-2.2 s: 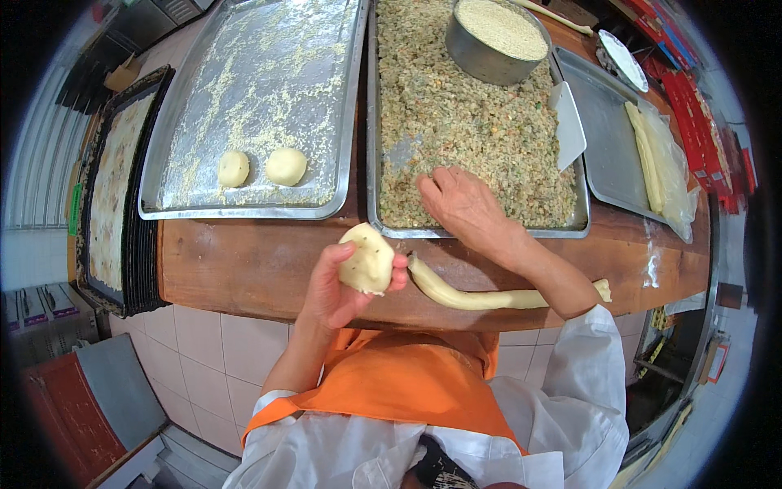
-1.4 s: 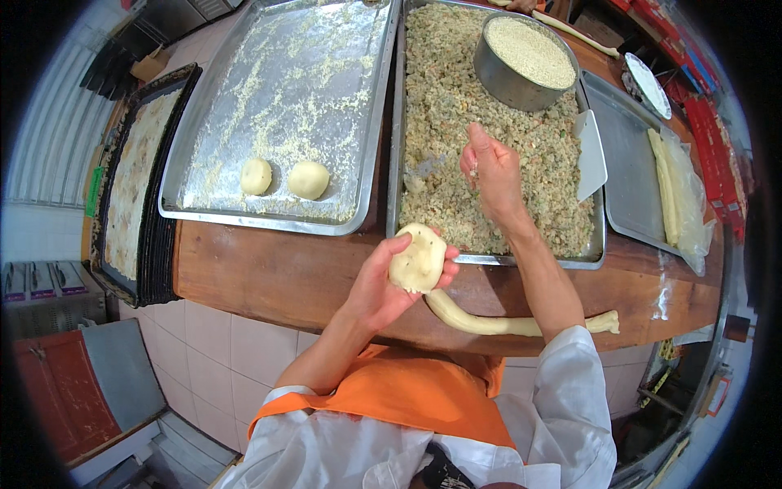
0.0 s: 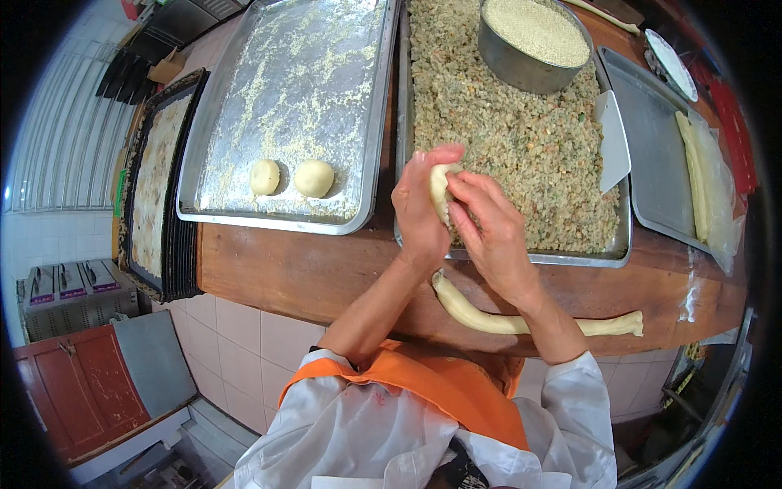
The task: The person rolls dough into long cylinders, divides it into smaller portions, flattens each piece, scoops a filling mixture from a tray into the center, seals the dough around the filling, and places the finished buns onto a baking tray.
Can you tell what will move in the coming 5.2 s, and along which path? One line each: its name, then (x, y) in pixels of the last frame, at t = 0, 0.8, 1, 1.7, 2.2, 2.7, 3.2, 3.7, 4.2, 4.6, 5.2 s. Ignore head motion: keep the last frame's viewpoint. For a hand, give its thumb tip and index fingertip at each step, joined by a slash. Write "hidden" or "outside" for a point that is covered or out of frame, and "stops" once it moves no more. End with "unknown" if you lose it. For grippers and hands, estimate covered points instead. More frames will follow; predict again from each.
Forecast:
round dough piece: (440, 192) (460, 181) (464, 199) (477, 219) (487, 265) (462, 277) (450, 282) (438, 292) (434, 296) stops
lump of filling: (451, 196) (461, 179) (463, 201) (477, 218) hidden hidden hidden hidden hidden hidden hidden
left hand: (416, 154)/(446, 156) (434, 149)/(457, 143) (448, 165)/(472, 164) (448, 171)/(488, 179) (452, 258)/(485, 231) (437, 264)/(472, 245) (429, 292)/(463, 256) (424, 287)/(456, 253) (404, 304)/(445, 266) (416, 315)/(437, 263) (426, 310)/(435, 270)
right hand: (456, 206)/(453, 181) (489, 163)/(494, 133) (455, 194)/(456, 155) (459, 254)/(473, 182) (462, 262)/(448, 231) (451, 255)/(454, 260) (437, 273)/(448, 256) (425, 316)/(421, 233) (432, 289)/(406, 278) (444, 280)/(412, 291) (420, 272)/(385, 288)

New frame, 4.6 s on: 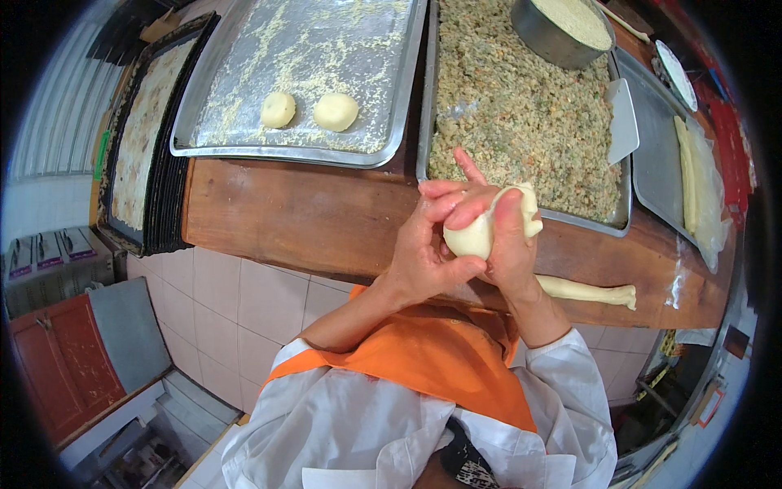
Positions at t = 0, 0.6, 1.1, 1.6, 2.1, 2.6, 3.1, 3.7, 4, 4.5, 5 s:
round dough piece: (473, 233) (463, 233) (453, 239) (447, 243) (423, 212) (425, 205) (416, 227) (405, 209) (324, 210) (326, 217) (321, 212)
small dough scrap: hidden hidden hidden hidden (463, 203) (470, 203) (457, 226) (480, 232) (515, 206) (500, 207) (498, 213)
left hand: (456, 246)/(471, 199) (458, 247)/(459, 213) (448, 253)/(441, 213) (423, 246)/(451, 226) (412, 209)/(418, 176) (389, 189)/(427, 180) (387, 193)/(415, 190) (423, 222)/(404, 176) (327, 217)/(316, 188) (347, 245)/(326, 206) (320, 217)/(308, 197)
right hand: (496, 204)/(454, 219) (471, 194)/(427, 214) (466, 198)/(424, 206) (460, 211)/(412, 213) (459, 219)/(446, 197) (464, 216)/(457, 199) (455, 237)/(447, 210) (479, 243)/(493, 217) (516, 219)/(521, 187) (501, 216)/(502, 189) (499, 221)/(500, 200)

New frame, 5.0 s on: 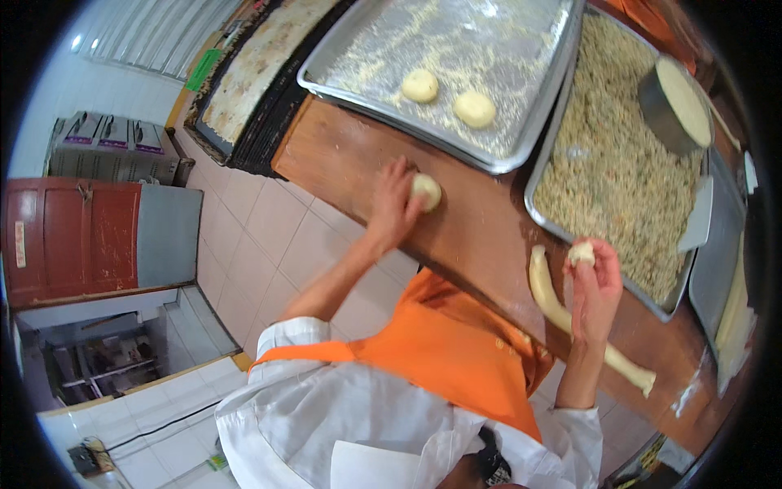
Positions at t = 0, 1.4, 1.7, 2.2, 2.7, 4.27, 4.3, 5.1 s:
round dough piece: (424, 192) (377, 72) stops
long dough rope: (566, 320) (566, 320) (584, 335) (599, 341) (606, 348) stops
round dough piece: hidden hidden hidden hidden (559, 296) (482, 258) (476, 253) (508, 284)
small dough scrap: (582, 254) (531, 259) (530, 265) hidden hidden hidden hidden hidden
left hand: (420, 197)/(416, 174) (527, 253)/(536, 246) (525, 268)/(535, 254) (543, 283)/(555, 262) (572, 292)/(577, 284) (520, 313)/(546, 269) (521, 314)/(547, 270) (526, 303)/(547, 262)
right hand: (580, 262)/(587, 244) (601, 283)/(607, 268) (533, 307)/(555, 283) (542, 302)/(555, 272) (549, 309)/(554, 297) (564, 215)/(551, 187) (558, 212)/(542, 187) (565, 193)/(562, 184)

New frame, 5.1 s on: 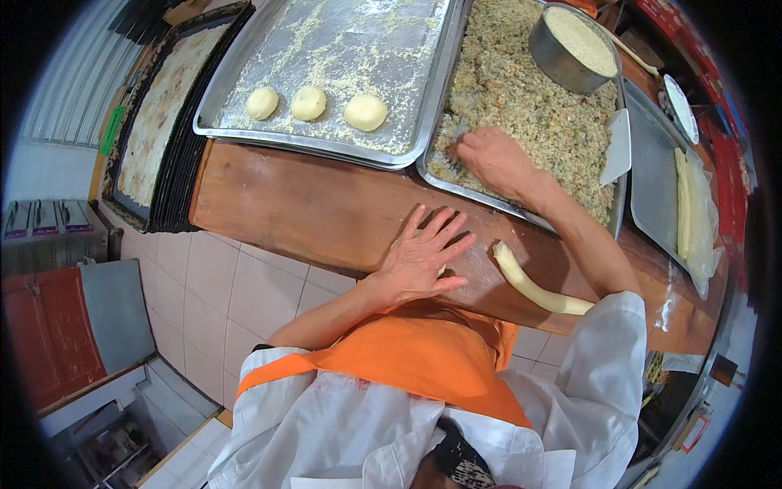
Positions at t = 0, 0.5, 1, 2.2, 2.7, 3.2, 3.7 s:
round dough piece: (439, 268) (430, 266) (450, 222) (475, 175) (463, 142) (489, 155) (480, 143)
lump of filling: hidden hidden hidden (537, 127) (520, 129) (510, 163) (490, 151)
left hand: (462, 280)/(470, 235) (416, 272)/(428, 250) (441, 193)/(472, 196) (471, 148)/(491, 145) (449, 113)/(465, 102) (493, 136)/(488, 113) (461, 102)/(492, 112)
right hand: (471, 164)/(466, 157) (504, 137)/(508, 131) (519, 112)/(520, 118) (541, 90)/(535, 115) (528, 140)/(525, 103) (505, 165)/(497, 137) (491, 164)/(496, 135)

